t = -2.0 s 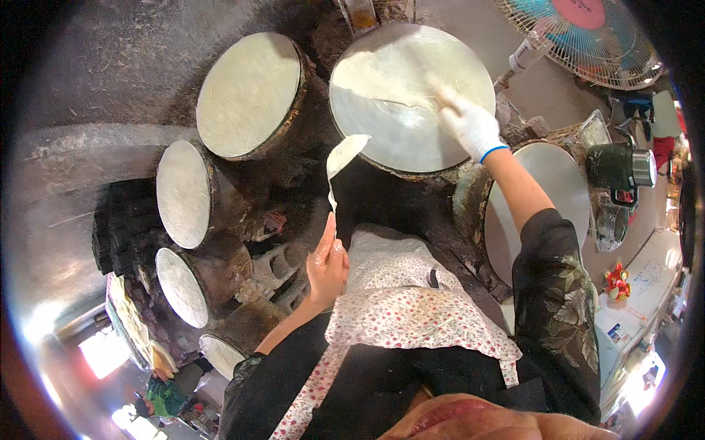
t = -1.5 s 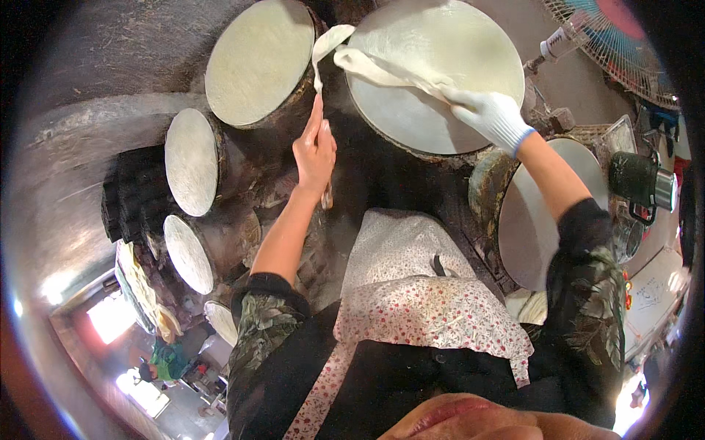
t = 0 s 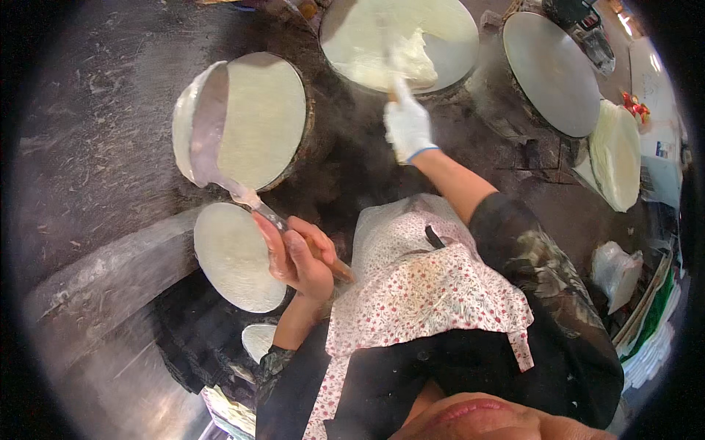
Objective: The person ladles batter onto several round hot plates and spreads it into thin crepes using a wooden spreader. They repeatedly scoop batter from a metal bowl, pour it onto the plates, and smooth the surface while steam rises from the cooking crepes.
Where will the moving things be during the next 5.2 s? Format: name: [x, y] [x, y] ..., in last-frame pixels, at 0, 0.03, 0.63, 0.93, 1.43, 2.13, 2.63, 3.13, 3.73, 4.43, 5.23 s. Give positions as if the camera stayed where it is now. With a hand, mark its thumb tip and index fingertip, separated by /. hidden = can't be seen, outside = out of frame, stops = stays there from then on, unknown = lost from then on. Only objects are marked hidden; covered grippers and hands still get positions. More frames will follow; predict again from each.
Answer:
metal ladle with wooden handle: [251, 200] [250, 201] [302, 169] [319, 160] [350, 138] [369, 116] [379, 71] [403, 97] [374, 112] [533, 64] [546, 49]
long flat spreader with wooden handle: [392, 64] [366, 60] [395, 94] [388, 80] [443, 71] [450, 57] [443, 61] [413, 64] [446, 116] [552, 100] [566, 117]
left hand: [286, 236]/[246, 205] [289, 239]/[248, 208] [327, 216]/[296, 178] [345, 211]/[312, 169] [382, 191]/[341, 150] [387, 161]/[361, 123] [381, 75]/[368, 61] [393, 102]/[399, 102] [358, 125]/[366, 122] [520, 63]/[522, 69] [537, 64]/[542, 50]
right hand: [396, 115]/[392, 85] [383, 115]/[376, 86] [406, 119]/[400, 95] [428, 123]/[418, 97] [451, 106]/[443, 84] [462, 84]/[460, 71] [467, 104]/[467, 87] [457, 112]/[451, 96] [457, 148]/[459, 128] [546, 143]/[556, 120] [552, 145]/[560, 140]

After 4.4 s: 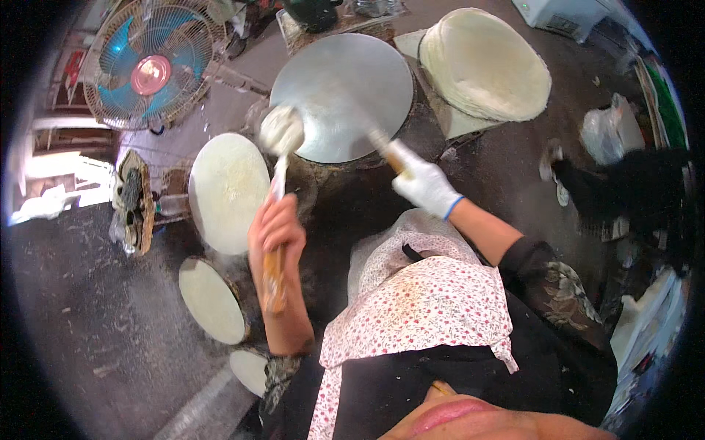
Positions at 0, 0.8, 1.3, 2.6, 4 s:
metal ladle with wooden handle: [279, 181] [341, 72] [293, 144] [282, 181] [335, 186]
long flat spreader with wooden handle: [372, 132] [420, 109] [373, 78] [368, 68] [353, 49]
left hand: [268, 199]/[262, 219] [346, 97]/[340, 77] [306, 180]/[296, 156] [302, 225]/[287, 196] [367, 220]/[343, 199]
right hand: [399, 181]/[394, 143] [423, 158]/[433, 138] [393, 128]/[397, 108] [381, 105]/[381, 89] [377, 79]/[368, 70]

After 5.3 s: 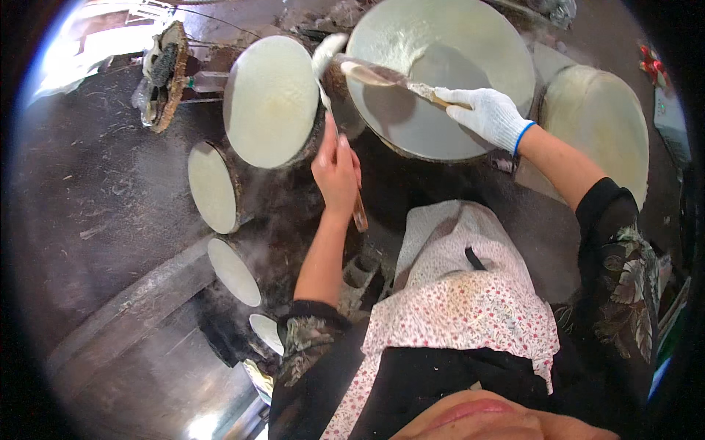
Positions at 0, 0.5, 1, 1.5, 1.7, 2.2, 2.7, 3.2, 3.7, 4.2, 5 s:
metal ladle with wooden handle: [326, 101] [351, 133] [280, 195] [217, 222] [235, 218] [294, 220] [322, 229] [340, 239] [352, 245] [374, 236] [343, 222]
long flat spreader with wooden handle: [402, 82] [419, 95] [475, 95] [391, 99] [390, 96] [369, 105] [438, 139] [480, 118] [455, 132] [497, 112] [462, 66]
left hand: [345, 141]/[333, 116] [365, 169]/[354, 143] [304, 232]/[276, 197] [239, 253]/[216, 224] [253, 251]/[238, 226] [294, 256]/[292, 232] [321, 267]/[320, 242] [345, 283]/[339, 253] [356, 285]/[351, 257] [370, 280]/[370, 252] [342, 267]/[339, 239]
right hand: [458, 109]/[446, 93] [478, 127]/[468, 109] [488, 187]/[494, 153] [386, 150]/[393, 118] [372, 153]/[384, 122] [379, 163]/[389, 130] [438, 196]/[445, 166] [471, 175]/[477, 149] [475, 192]/[476, 166] [495, 188]/[510, 163] [484, 131]/[491, 113]

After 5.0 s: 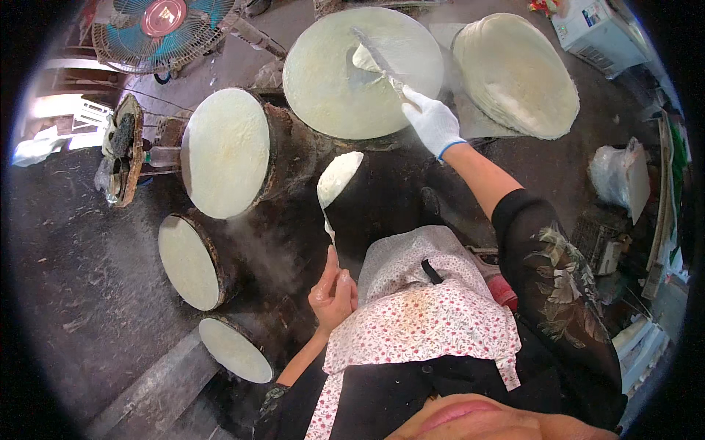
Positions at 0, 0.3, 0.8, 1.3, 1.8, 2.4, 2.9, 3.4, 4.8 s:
metal ladle with wooden handle: [329, 229] [316, 234] [317, 247] [293, 155] [328, 147] [298, 154] [257, 245] [333, 311] [474, 414]
long flat spreader with wooden handle: [383, 66] [386, 77] [393, 64] [376, 86] [394, 112] [436, 49] [419, 98] [396, 40] [423, 412]
left hand: [344, 275]/[332, 246] [330, 278]/[318, 250] [331, 290]/[318, 264] [306, 193]/[296, 165] [323, 143]/[329, 136] [289, 158]/[291, 178] [254, 262]/[258, 246] [337, 325]/[332, 309] [486, 411]/[479, 416]
right hand: [420, 109]/[419, 95] [412, 125]/[412, 107] [414, 117]/[415, 99] [412, 125]/[409, 108] [419, 141]/[417, 124] [468, 106]/[459, 86] [433, 146]/[434, 126] [420, 69]/[410, 52] [401, 385]/[407, 399]

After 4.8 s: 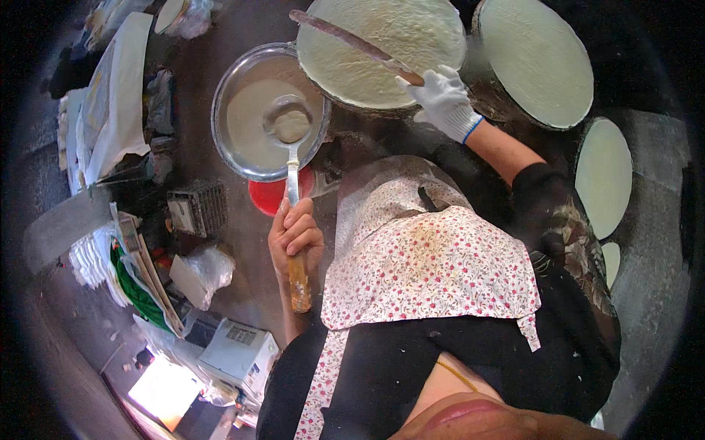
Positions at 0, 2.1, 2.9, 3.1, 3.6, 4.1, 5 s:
metal ladle with wooden handle: [293, 179] [269, 176] [259, 168] [286, 136] [306, 236] [306, 229] [272, 264]
long flat spreader with wooden handle: [358, 44] [564, 43] [627, 126] [624, 305] [547, 379] [491, 282] [433, 167]
large thin round crepe: [380, 46] [380, 46] [493, 86] [533, 184] [503, 364] [505, 315] hidden
left hand: [280, 200]/[287, 198] [245, 204]/[253, 208] [233, 196]/[239, 197] [245, 164]/[249, 172] [324, 183]/[345, 187] [271, 239]/[264, 260] [258, 289]/[267, 254]
right hand: [419, 114]/[402, 82] [564, 70]/[566, 63] [587, 145]/[589, 139] [579, 265]/[579, 257] [509, 395]/[505, 399] [486, 329]/[490, 331] [441, 242]/[450, 205]

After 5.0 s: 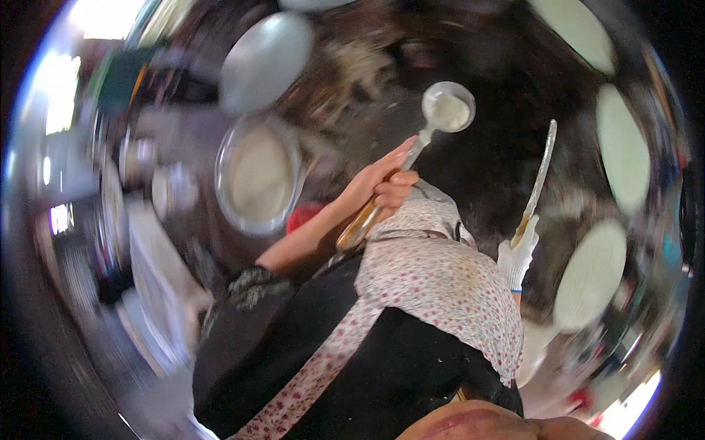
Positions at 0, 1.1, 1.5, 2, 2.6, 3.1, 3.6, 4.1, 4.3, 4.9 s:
metal ladle with wooden handle: [416, 148] [620, 150] hidden [660, 196] [644, 64] [610, 16] outside [609, 34] [608, 48] [617, 77]
long flat spreader with wooden handle: [540, 181] [629, 142] hidden hidden hidden hidden hidden hidden outside outside
left hand: [394, 157]/[409, 141] [621, 155]/[625, 163] unknown
right hand: [509, 239]/[534, 216] [657, 162]/[647, 152] unknown

